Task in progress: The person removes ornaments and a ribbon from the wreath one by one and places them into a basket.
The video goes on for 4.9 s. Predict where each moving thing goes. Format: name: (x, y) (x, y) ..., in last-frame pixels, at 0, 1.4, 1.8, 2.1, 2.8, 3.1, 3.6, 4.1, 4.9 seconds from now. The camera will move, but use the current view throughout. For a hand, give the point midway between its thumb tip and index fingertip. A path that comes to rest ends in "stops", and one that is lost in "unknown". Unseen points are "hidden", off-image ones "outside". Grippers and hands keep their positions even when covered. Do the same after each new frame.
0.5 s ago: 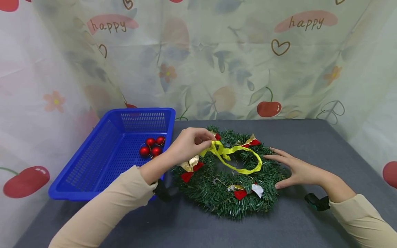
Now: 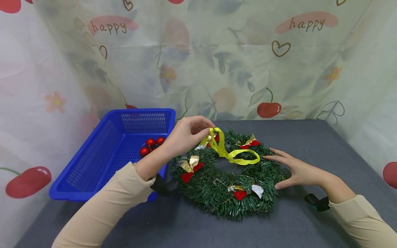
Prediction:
yellow ribbon loop: (227, 149) (207, 137) (203, 138) (201, 137) (195, 132) (190, 127) (174, 119) (155, 112) (139, 119)
left hand: (212, 130) (195, 107) (191, 105) (189, 104) (184, 97) (179, 92) (160, 81) (138, 74) (120, 85)

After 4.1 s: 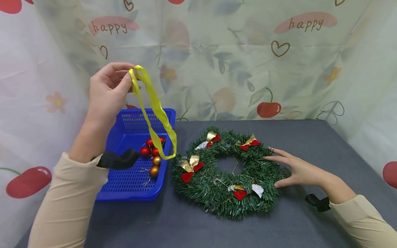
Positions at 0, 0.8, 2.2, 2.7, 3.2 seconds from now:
yellow ribbon loop: (156, 110) (140, 118) (139, 133) (145, 143) (148, 147)
left hand: (139, 72) (120, 84) (127, 108) (144, 120) (148, 129)

